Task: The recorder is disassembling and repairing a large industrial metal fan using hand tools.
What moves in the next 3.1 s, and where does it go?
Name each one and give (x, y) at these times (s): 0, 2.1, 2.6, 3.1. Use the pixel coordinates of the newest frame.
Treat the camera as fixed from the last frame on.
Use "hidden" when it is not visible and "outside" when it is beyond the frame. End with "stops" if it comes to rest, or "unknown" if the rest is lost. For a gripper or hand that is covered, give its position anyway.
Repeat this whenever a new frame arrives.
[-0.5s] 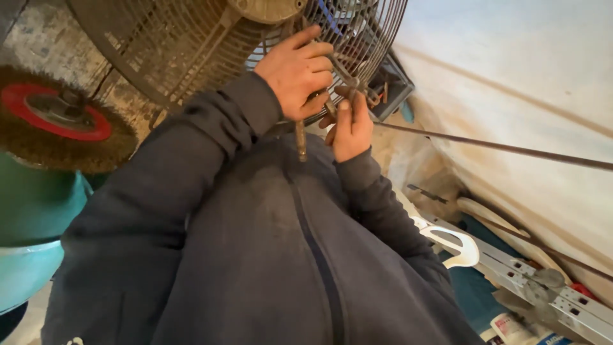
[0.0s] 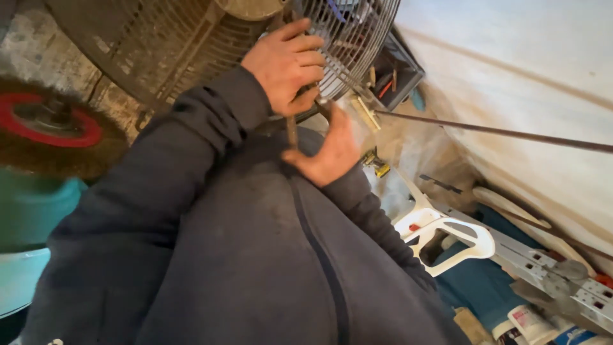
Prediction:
metal gear puller tool: (318, 79) hidden hidden (358, 81)

